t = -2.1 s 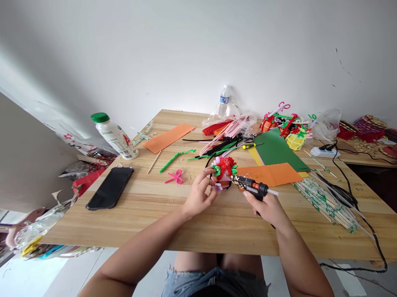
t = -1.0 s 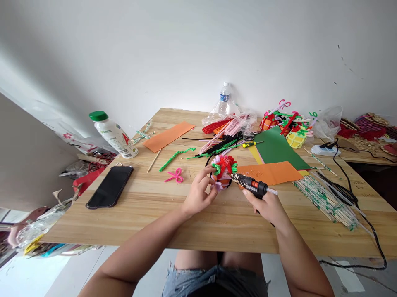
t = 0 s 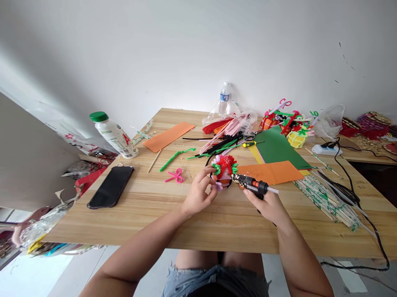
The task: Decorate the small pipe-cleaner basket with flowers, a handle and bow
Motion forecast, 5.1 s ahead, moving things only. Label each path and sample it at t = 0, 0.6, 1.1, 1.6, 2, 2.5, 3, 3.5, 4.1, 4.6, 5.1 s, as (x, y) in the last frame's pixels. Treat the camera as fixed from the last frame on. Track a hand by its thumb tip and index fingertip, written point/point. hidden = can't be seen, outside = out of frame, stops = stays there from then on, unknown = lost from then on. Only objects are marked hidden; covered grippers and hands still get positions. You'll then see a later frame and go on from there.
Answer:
black hot glue gun: (251, 184) (251, 184) (251, 185) (253, 184) (252, 184) (289, 176) (273, 170) (268, 174) (271, 177) stops
small lilac flower: (218, 186) (218, 187) (218, 187) (218, 187) (218, 187) (217, 186) (216, 185) (223, 194) (228, 204) (227, 203) (227, 207)
right hand: (245, 189)/(246, 194) (245, 190)/(244, 193) (245, 190)/(245, 196) (246, 191)/(251, 198) (246, 191)/(250, 197) (281, 182)/(270, 185) (275, 178)/(279, 172) (266, 173)/(268, 169) (228, 197)/(227, 199) (230, 198)/(228, 202) (228, 201)/(228, 202)

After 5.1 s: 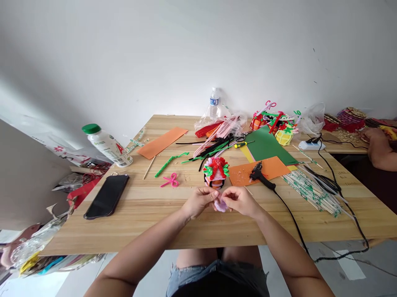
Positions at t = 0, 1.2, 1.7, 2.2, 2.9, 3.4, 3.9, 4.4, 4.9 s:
small lilac flower: (220, 205) (220, 200) (221, 196) (219, 199) (219, 201) (221, 194) (220, 196) (219, 201) (218, 203)
right hand: (221, 199)/(221, 201) (222, 196)/(222, 201) (222, 194)/(224, 195) (219, 196)/(220, 197) (221, 195)/(215, 192) (222, 192)/(223, 194) (221, 192)/(225, 194) (219, 195)/(223, 196) (219, 198)/(221, 205)

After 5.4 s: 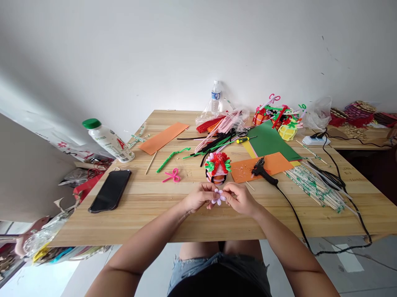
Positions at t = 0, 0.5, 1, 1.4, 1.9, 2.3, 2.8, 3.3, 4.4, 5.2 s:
small lilac flower: (219, 196) (218, 194) (219, 193) (222, 190) (221, 185) (220, 173) (220, 169) stops
left hand: (220, 197)/(216, 196) (221, 193)/(216, 194) (224, 192)/(220, 194) (223, 192)/(225, 192) (221, 184)/(218, 184) (216, 170)/(221, 171) (218, 168)/(222, 169) (217, 169)/(221, 167) (221, 173)/(224, 164) (220, 173)/(225, 165)
right hand: (221, 193)/(224, 198) (223, 193)/(219, 186) (223, 188)/(219, 190) (227, 185)/(224, 187) (225, 180)/(223, 184) (226, 169)/(222, 172) (226, 165)/(221, 167) (224, 165)/(220, 167) (226, 167)/(220, 164) (226, 167)/(221, 164)

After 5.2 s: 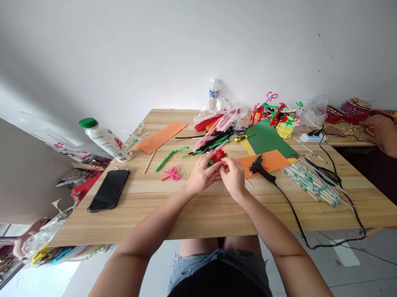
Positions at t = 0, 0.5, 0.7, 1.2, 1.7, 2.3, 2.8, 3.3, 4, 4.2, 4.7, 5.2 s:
right hand: (224, 164)/(219, 162) (223, 163)/(217, 161) (223, 164)/(217, 161) (224, 164)/(219, 162) (224, 163)/(221, 161) (223, 165)/(219, 168) (222, 172)/(216, 167) (221, 173)/(214, 166) (220, 175)/(213, 165) (220, 174)/(213, 165) (220, 174)/(213, 165) (222, 170)/(219, 167)

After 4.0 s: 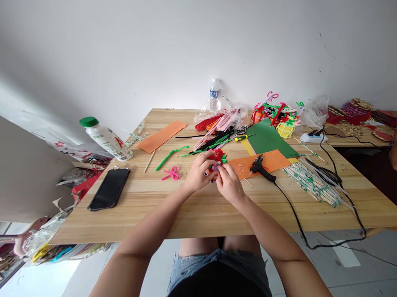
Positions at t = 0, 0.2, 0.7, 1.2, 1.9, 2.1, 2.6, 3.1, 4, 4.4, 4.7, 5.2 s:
right hand: (220, 174)/(213, 164) (220, 174)/(213, 164) (220, 174)/(214, 164) (222, 169)/(219, 167) stops

